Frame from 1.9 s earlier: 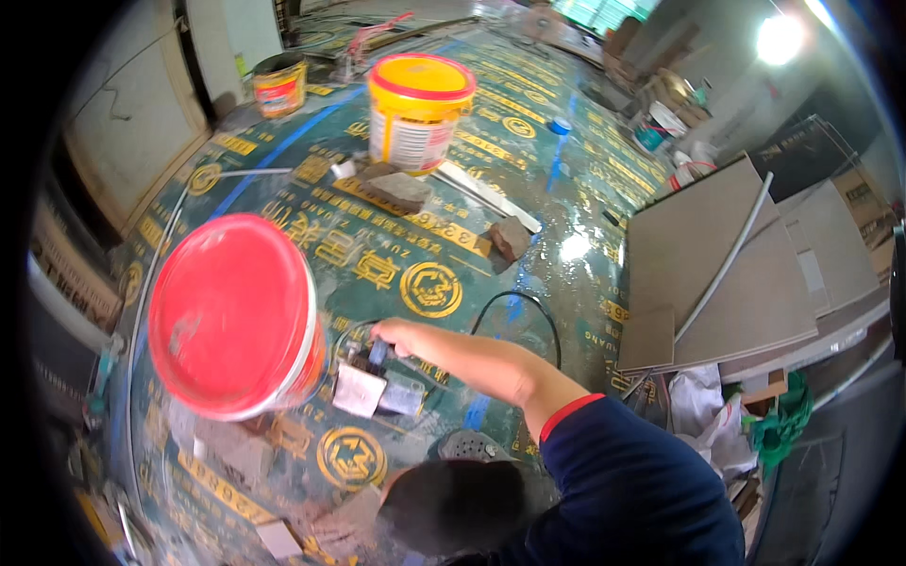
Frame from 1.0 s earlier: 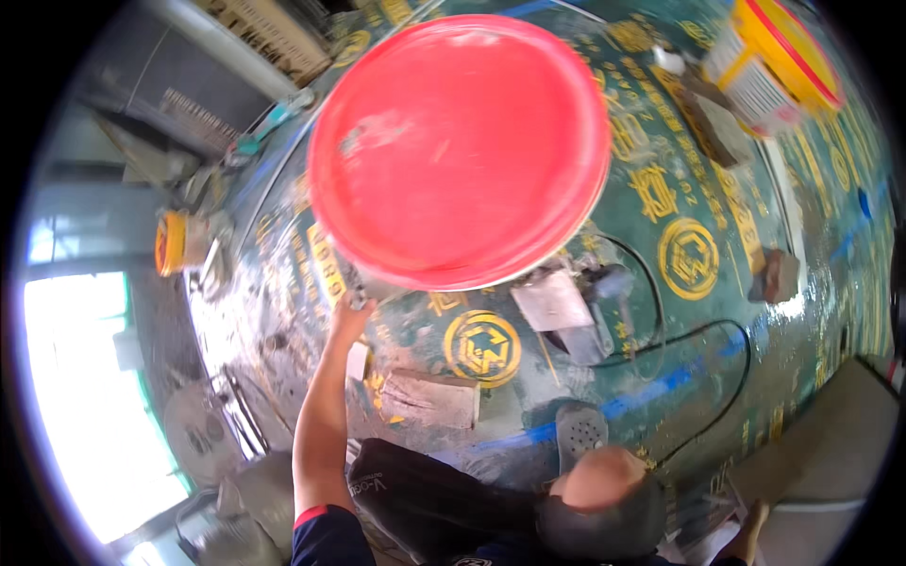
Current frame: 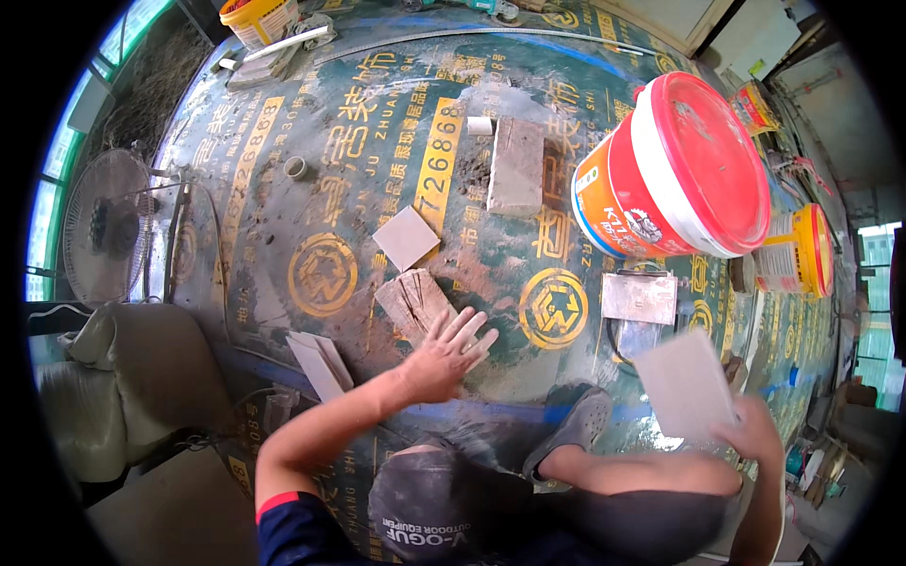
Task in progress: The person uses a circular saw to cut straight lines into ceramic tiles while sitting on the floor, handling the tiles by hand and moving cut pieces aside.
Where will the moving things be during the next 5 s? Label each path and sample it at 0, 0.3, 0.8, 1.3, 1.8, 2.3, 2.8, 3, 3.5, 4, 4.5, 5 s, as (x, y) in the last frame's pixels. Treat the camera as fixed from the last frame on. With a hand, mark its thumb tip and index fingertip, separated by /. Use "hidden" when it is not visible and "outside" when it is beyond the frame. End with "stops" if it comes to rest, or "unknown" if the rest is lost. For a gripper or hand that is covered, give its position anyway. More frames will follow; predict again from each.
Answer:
handheld circular saw with blue handle: (640, 314) (640, 314) (640, 314) (640, 314) (645, 313) (617, 320) (420, 348) (407, 332) (409, 328) (405, 329) stops
square ceramic tile with red marked lines: (687, 388) (482, 344) (395, 336) (394, 346) (431, 329) (443, 316) (454, 308) (449, 312) (435, 323) stops
left hand: (468, 372)/(489, 335) (408, 336)/(456, 334) (356, 354)/(371, 355) (364, 359)/(369, 365) (366, 343)/(384, 336) (388, 330)/(404, 322) (401, 324)/(417, 317) stops
right hand: (714, 432)/(719, 423) (554, 384)/(553, 376) (608, 391)/(612, 385) (733, 378)/(731, 378) (700, 294)/(683, 292) (687, 291)/(673, 296) (604, 306)/(593, 285) (550, 321)/(544, 294) (494, 332)/(487, 315) (482, 325)/(477, 312) stops

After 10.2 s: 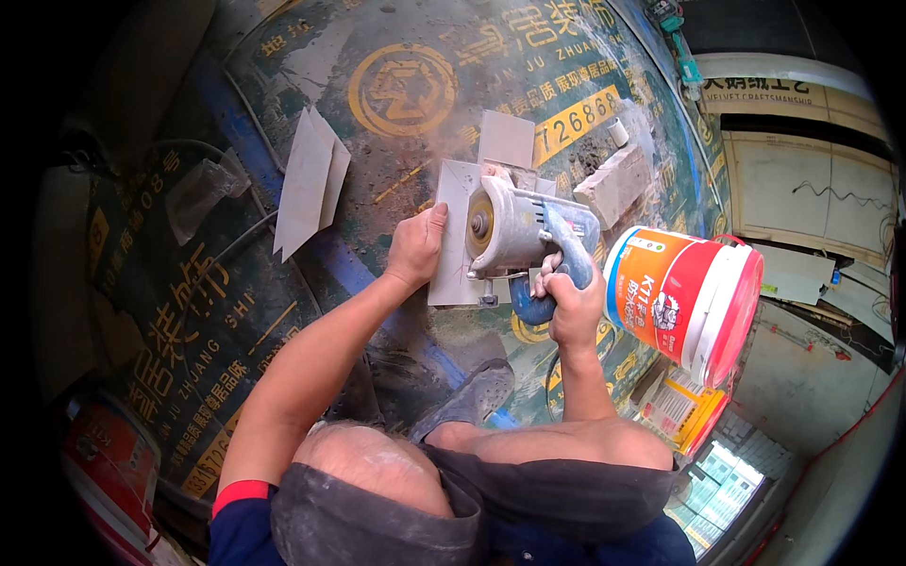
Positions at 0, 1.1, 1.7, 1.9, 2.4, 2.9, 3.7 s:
handheld circular saw with blue handle: (528, 233) (526, 241) (525, 247) (525, 249) (544, 254) (597, 268) (552, 243)
left hand: (443, 204)/(446, 224) (444, 204)/(446, 223) (444, 204)/(446, 225) (444, 204)/(446, 225) (444, 216)/(439, 228) (393, 225)/(396, 210) (439, 203)/(441, 205)
right hand: (553, 273)/(553, 259) (551, 280)/(551, 267) (546, 287)/(547, 274) (545, 291)/(548, 277) (572, 303)/(574, 284) (628, 326)/(627, 307) (572, 290)/(573, 273)

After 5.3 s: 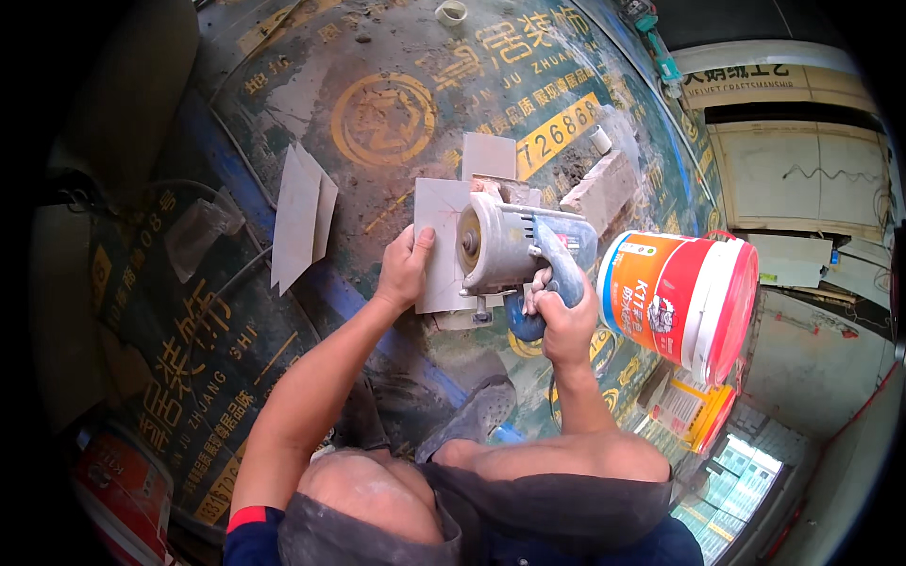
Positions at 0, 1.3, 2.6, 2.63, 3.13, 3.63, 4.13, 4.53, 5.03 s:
handheld circular saw with blue handle: (522, 250) (520, 247) (519, 262) (519, 262) (519, 267) (518, 270) (518, 263) (518, 257) (517, 250)

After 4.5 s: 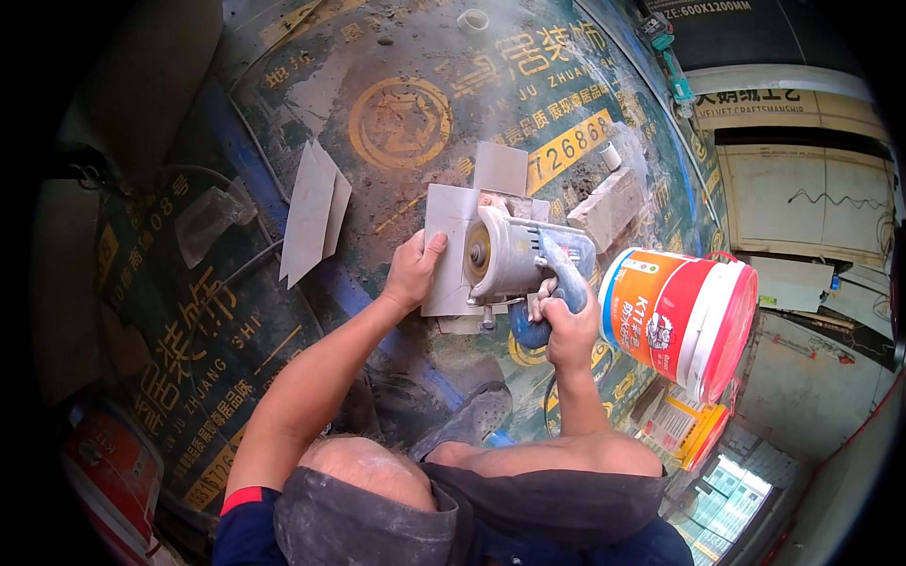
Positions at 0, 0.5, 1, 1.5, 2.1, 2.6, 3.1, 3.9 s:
handheld circular saw with blue handle: (523, 267) (524, 260) (522, 262) (523, 258) (522, 257) (521, 266) (523, 271) (578, 300)
left hand: (442, 233)/(442, 242) (443, 234)/(442, 245) (444, 235)/(444, 244) (445, 235)/(445, 240) (443, 234)/(443, 244) (443, 233)/(443, 240) (443, 235)/(442, 242) (435, 197)/(434, 183)

